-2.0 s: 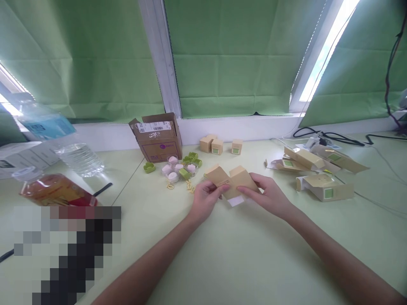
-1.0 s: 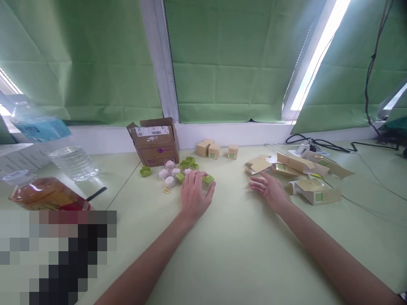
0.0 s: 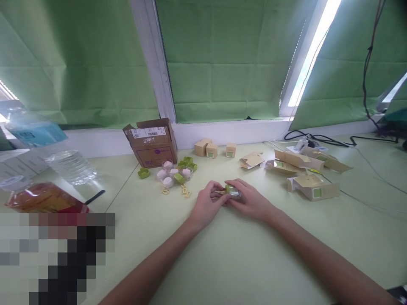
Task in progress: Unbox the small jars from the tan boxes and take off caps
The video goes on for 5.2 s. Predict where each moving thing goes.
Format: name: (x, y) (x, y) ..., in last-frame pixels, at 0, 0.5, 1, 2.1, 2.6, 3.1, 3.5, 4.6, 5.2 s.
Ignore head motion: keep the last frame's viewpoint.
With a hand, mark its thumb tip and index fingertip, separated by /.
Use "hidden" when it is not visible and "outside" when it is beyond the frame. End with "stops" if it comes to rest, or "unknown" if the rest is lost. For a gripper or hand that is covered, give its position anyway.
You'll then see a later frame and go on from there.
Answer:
small clear jar with white contents: (234, 193) (235, 195) (236, 192) (221, 187) (228, 192) (226, 194) (226, 193) (227, 192) (233, 190)
green clover-shaped cap: (231, 189) (231, 192) (231, 190) (215, 185) (221, 189) (220, 192) (219, 194) (219, 186) (220, 185)
small yellow plastic clip: (220, 191) hidden hidden (230, 184) stops
left hand: (231, 195)/(224, 191) (232, 197)/(224, 199) (235, 202)/(226, 198) (218, 186)/(216, 193) (227, 196)/(217, 196) (229, 195)/(229, 187) (227, 196)/(232, 192) (224, 190)/(227, 184) (219, 184)/(221, 179)
right hand: (229, 200)/(224, 185) (229, 204)/(225, 188) (231, 199)/(226, 185) (227, 196)/(229, 176) (226, 199)/(223, 184) (227, 197)/(220, 185) (227, 198)/(216, 189) (229, 197)/(222, 187) (230, 195)/(227, 187)

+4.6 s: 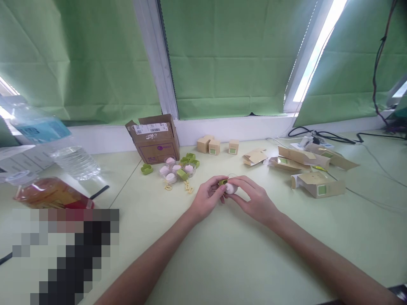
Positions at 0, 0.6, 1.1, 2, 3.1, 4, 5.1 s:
small clear jar with white contents: (230, 188) (237, 186) (240, 182) (245, 176) (233, 179) hidden hidden
green clover-shaped cap: (223, 182) (223, 181) (224, 182) (225, 183) (223, 182) (231, 183) (230, 184)
left hand: (227, 186)/(230, 180) (223, 180)/(224, 175) (223, 180)/(224, 176) (224, 181)/(225, 176) (223, 181)/(224, 176) (225, 181)/(227, 182) (225, 182)/(228, 189)
right hand: (232, 193)/(225, 183) (234, 191)/(231, 183) (249, 174)/(260, 186) (256, 165)/(243, 166) (232, 181)/(227, 169) (232, 191)/(229, 176) (232, 191)/(227, 176)

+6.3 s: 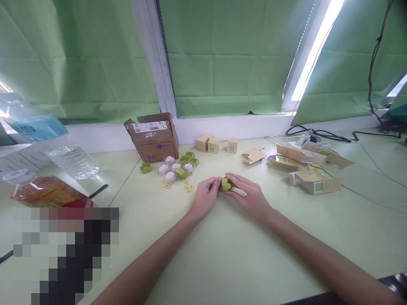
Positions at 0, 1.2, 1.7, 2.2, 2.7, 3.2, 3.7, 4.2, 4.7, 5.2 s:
small clear jar with white contents: hidden (232, 178) (231, 178) (225, 180) (207, 178) (192, 176) stops
green clover-shaped cap: (226, 184) (190, 170) (214, 182) (195, 176) hidden hidden hidden hidden hidden hidden
small tan cardboard box: (232, 146) (232, 146) (232, 146) (232, 146) (232, 146) (226, 146) (232, 182) (235, 177) (230, 187) (232, 190)
left hand: (223, 178)/(223, 190) (184, 160)/(192, 164) (221, 185)/(220, 175) (226, 190)/(229, 178) (199, 177)/(206, 176) (222, 189)/(224, 187) (231, 200)/(230, 173) (228, 193)/(230, 177) (232, 196)/(233, 187) (229, 198)/(231, 184)
right hand: (227, 191)/(224, 175) (228, 189)/(221, 187) (235, 180)/(229, 171) (232, 179)/(227, 171) (235, 164)/(231, 160) (224, 149)/(228, 140) (239, 190)/(238, 161) (231, 187)/(237, 164) (240, 191)/(224, 174) (234, 193)/(225, 182)

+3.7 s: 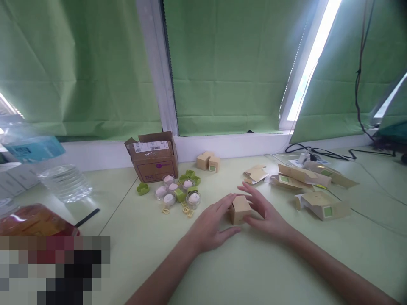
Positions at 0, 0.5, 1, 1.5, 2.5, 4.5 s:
small tan cardboard box: (240, 209) (242, 202) (238, 216) (240, 219) (247, 221) (255, 201)
left hand: (238, 230)/(236, 197) (235, 221)/(236, 202) (240, 225)/(240, 214) (236, 226)/(237, 209) (229, 222)/(238, 210) (208, 195)/(208, 200)
right hand: (246, 217)/(244, 184) (237, 212)/(241, 186) (247, 218)/(230, 199) (241, 220)/(231, 208) (243, 229)/(236, 211) (251, 207)/(252, 194)

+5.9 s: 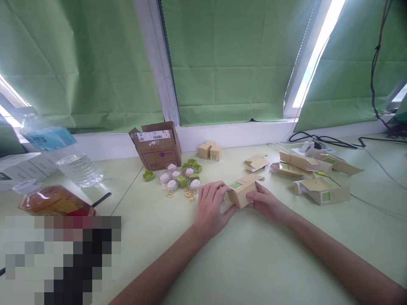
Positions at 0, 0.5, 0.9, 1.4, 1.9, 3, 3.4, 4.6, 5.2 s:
small tan cardboard box: (243, 191) (246, 199) (248, 210) (248, 208) (250, 208) (249, 207) (250, 206) (251, 204) (254, 198)
left hand: (234, 203)/(232, 191) (235, 211)/(237, 201) (244, 214)/(240, 217) (242, 208)/(238, 213) (244, 209)/(239, 214) (244, 208)/(239, 214) (244, 207)/(238, 214) (244, 208)/(238, 215) (248, 216)/(243, 197)
right hand: (247, 193)/(238, 183) (250, 190)/(265, 158) (238, 233)/(230, 189) (237, 224)/(244, 207) (240, 227)/(243, 205) (241, 227)/(243, 205) (242, 227)/(243, 204) (245, 225)/(243, 201) (245, 212)/(250, 190)

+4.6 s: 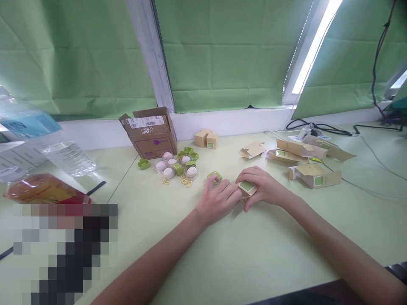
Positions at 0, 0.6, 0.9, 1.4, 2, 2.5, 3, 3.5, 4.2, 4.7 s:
small tan cardboard box: (246, 188) (249, 182) (242, 183) (236, 181) (235, 181) (233, 181) (232, 180) (254, 153) (262, 146) (262, 146)
small jar with green cap: (214, 178) (214, 178) (214, 178) (214, 178) (214, 178) (214, 178) hidden hidden (227, 185) (232, 183)
left hand: (239, 192)/(233, 199) (243, 200)/(239, 182) (230, 193)/(232, 177) (232, 189)/(221, 167) (236, 190)/(231, 185) (236, 189)/(234, 186) (231, 181)/(230, 189) (219, 175)/(217, 180) (237, 189)/(223, 184) (240, 190)/(225, 186)
right hand: (240, 209)/(238, 187) (240, 197)/(246, 176) (237, 196)/(239, 175) (238, 190)/(234, 170) (241, 190)/(234, 183) (239, 189)/(234, 187) (238, 182)/(234, 183) (259, 159)/(259, 164) (226, 199)/(222, 177) (232, 192)/(227, 177)

